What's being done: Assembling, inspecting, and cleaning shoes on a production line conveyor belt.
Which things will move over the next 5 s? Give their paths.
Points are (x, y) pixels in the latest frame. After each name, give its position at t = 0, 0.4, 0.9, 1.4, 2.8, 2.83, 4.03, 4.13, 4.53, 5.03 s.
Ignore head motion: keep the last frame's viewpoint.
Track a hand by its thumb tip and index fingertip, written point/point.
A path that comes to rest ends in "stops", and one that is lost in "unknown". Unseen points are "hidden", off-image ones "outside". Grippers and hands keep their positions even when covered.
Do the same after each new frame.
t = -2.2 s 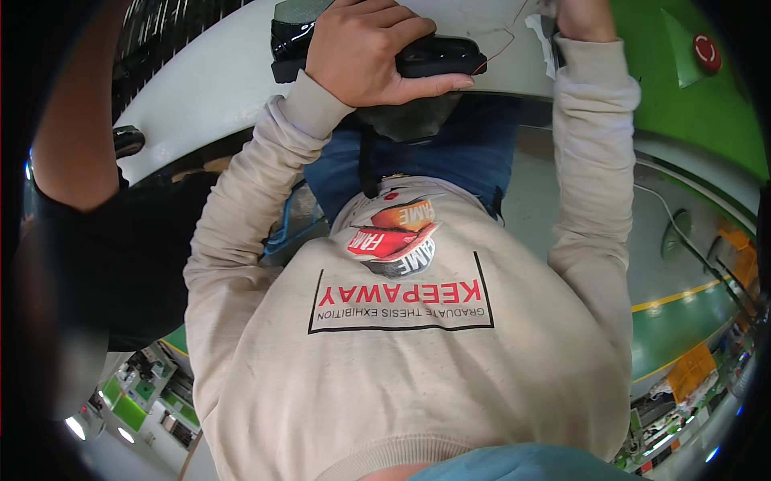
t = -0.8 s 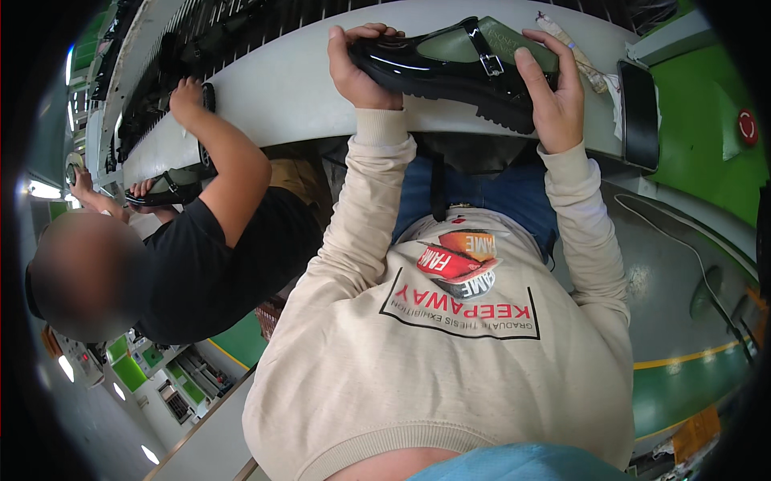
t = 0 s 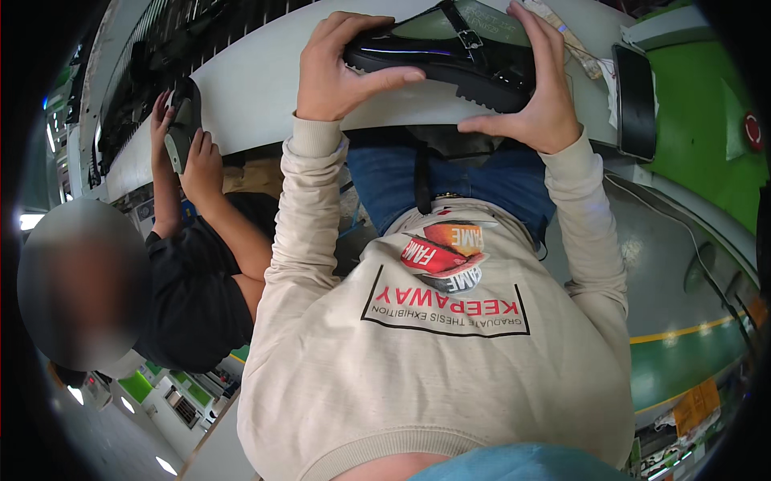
black rubber sole: hidden hidden hidden hidden hidden hidden (444, 20) (449, 61) (419, 10) (397, 88)
left hand: (416, 75)/(388, 25) (405, 59)/(382, 25) (338, 32)/(344, 21) (393, 33)/(388, 33) outside outside (431, 28)/outside (439, 63)/(433, 36) outside outside
right hand: (464, 123)/(521, 6) (465, 100)/(510, 1) (473, 100)/outside unknown

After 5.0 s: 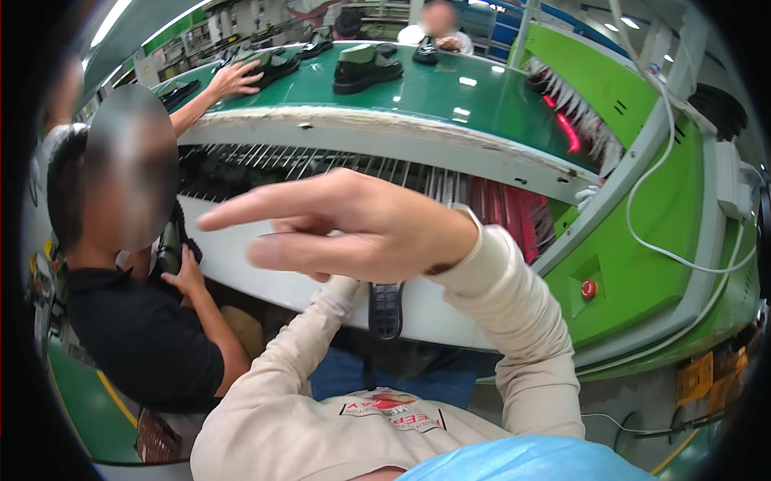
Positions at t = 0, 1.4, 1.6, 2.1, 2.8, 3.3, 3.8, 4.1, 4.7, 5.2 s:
black rubber sole: (385, 303) (391, 285) (392, 288) (399, 289) (397, 281) (397, 281) (397, 281) (382, 279) (406, 243) (386, 233)
glossy black buckle shoe upper on green last: hidden hidden hidden hidden (447, 229) (454, 276) (438, 275) (448, 273) (469, 276) (471, 276)
left hand: (395, 233)/(398, 233) (386, 234)/(383, 240) (396, 240)/(391, 244) (399, 245)/(397, 241) (395, 229)/(379, 213) (478, 254)/(473, 238) (417, 221)/(420, 220) (386, 232)/(383, 228) (413, 243)/(404, 229) (386, 192)/(381, 188)
right hand: (281, 246)/(239, 217) (408, 127)/(400, 111) (464, 200)/(470, 198) (506, 215)/(514, 206) (474, 234)/(456, 233) (438, 322)/(472, 277) (424, 310)/(454, 284) (427, 308)/(449, 285) (441, 310)/(455, 294) (440, 310)/(460, 292)

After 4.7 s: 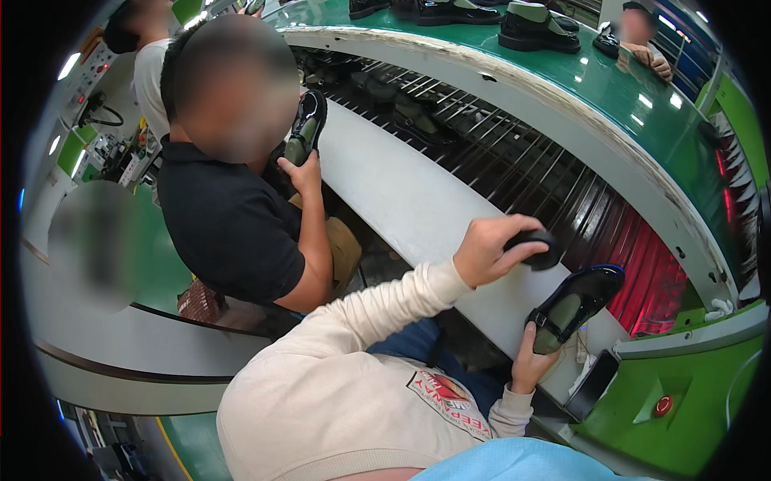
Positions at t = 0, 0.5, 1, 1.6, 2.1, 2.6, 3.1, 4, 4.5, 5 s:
black rubber sole: (534, 249) (519, 228) (518, 265) (524, 268) (525, 261) (526, 257) (521, 263) (519, 263) (477, 330) (547, 304)
glossy black buckle shoe upper on green last: (573, 307) (575, 309) (579, 309) (570, 308) (524, 320) (516, 319) (515, 320) (513, 322) (523, 323) (565, 341)
left hand: (540, 250)/(538, 231) (535, 182)/(531, 174) (535, 193)/(544, 202) (535, 198)/(556, 203) (548, 295)/(564, 233) (548, 299)/(563, 240) (555, 303)/(566, 247) (548, 302)/(562, 248) (561, 297)/(575, 256) (537, 317)/(550, 280)
right hand: (530, 327)/(551, 318) (529, 327)/(556, 318) (530, 328)/(562, 320) (522, 341)/(560, 327) (474, 366)/(524, 339) (465, 368)/(517, 337) (466, 370)/(519, 340) (463, 370)/(515, 339) (474, 371)/(521, 340) (530, 388)/(538, 347)

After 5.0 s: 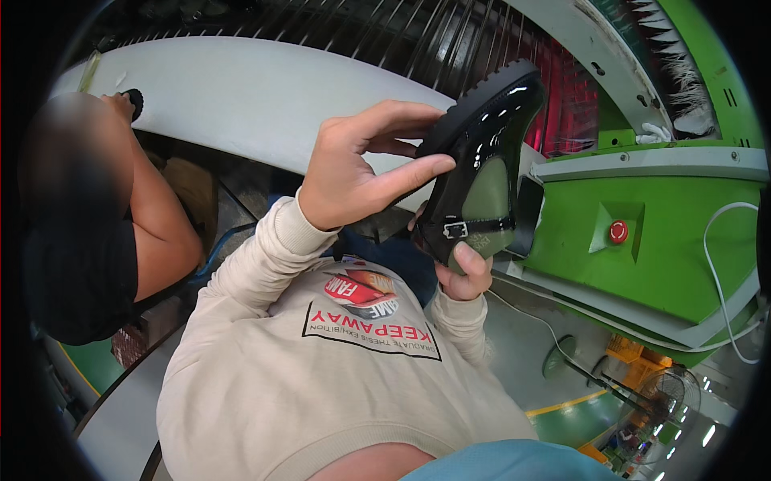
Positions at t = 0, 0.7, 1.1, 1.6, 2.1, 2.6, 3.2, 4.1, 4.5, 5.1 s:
black rubber sole: (443, 142) (426, 144) (406, 154) (365, 157) (345, 181) (351, 181) (362, 190) (405, 125) (427, 181) (460, 115)
glossy black buckle shoe upper on green last: (484, 180) (466, 174) (455, 168) (336, 199) (321, 234) (327, 230) (331, 227) (375, 170) (443, 133) (384, 110)
left hand: (439, 162)/(439, 111) (417, 157)/(415, 126) (393, 149)/(396, 136) (267, 128)/(298, 109) (252, 143)/(303, 145) (277, 137)/(309, 140) (278, 132)/(320, 138) (301, 43)/(333, 33) (356, 115)/(374, 78) (407, 149)/(402, 75)
right hand: (462, 246)/(448, 194) (457, 238)/(446, 198) (430, 243)/(448, 192) (347, 263)/(381, 198) (338, 200)/(349, 161) (359, 177)/(358, 168) (364, 166)/(363, 164) (423, 223)/(457, 201) (452, 151)/(486, 102) (547, 103)/(453, 31)

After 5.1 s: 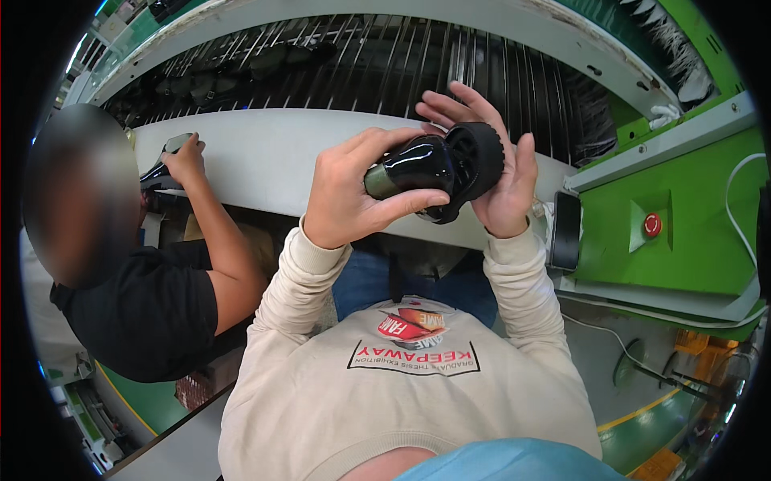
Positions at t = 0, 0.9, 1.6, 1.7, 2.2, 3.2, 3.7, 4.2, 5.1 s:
black rubber sole: (477, 161) (495, 183) (504, 169) (503, 171) (498, 179) (506, 189) (474, 219) (418, 233) (416, 235)
glossy black buckle shoe upper on green last: (413, 171) (453, 192) (458, 187) (462, 187) (459, 188) (473, 196) (436, 228) (408, 208) (408, 210)
left hand: (439, 200)/(421, 137) (458, 236)/(443, 167) (462, 227)/(449, 152) (465, 227)/(451, 153) (453, 227)/(446, 157) (466, 234)/(460, 157) (444, 263)/(435, 188) (360, 236)/(389, 212) (415, 247)/(392, 192)
right hand: (546, 132)/(454, 83) (504, 153)/(449, 130) (536, 141)/(478, 121) (535, 140)/(470, 124) (532, 158)/(459, 116) (524, 163)/(473, 141) (477, 211)/(438, 175) (452, 225)/(444, 189) (450, 224)/(444, 199)

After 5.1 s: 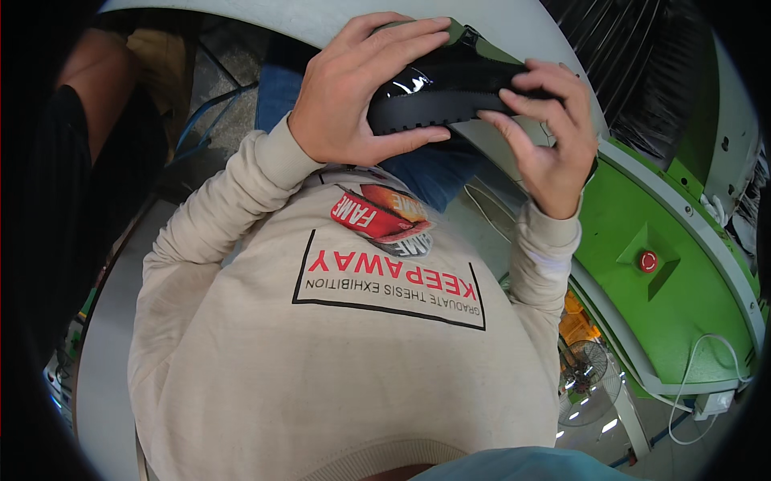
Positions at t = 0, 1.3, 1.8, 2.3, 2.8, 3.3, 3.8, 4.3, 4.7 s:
black rubber sole: (446, 109) (500, 128) (587, 112) (464, 66) (467, 68) (474, 70) (478, 95) (488, 123) (484, 132)
glossy black buckle shoe upper on green last: (452, 70) (504, 100) (536, 71) (495, 48) (499, 50) (505, 55) (511, 74) (526, 109) (523, 117)
left hand: (436, 126)/(458, 37) (469, 125)/(521, 65) (516, 140)/(561, 55) (414, 55)/outside (429, 55)/outside (435, 54)/outside (427, 87)/(511, 12) (485, 160)/(572, 89) (485, 167)/(569, 98)
right hand: (491, 115)/(512, 88) (492, 139)/(544, 101) (493, 189)/(606, 114) (483, 105)/(579, 76) (472, 114)/(578, 74) (479, 116)/(580, 82) (477, 116)/(566, 95) (576, 99)/(599, 99) (667, 182)/(666, 163)

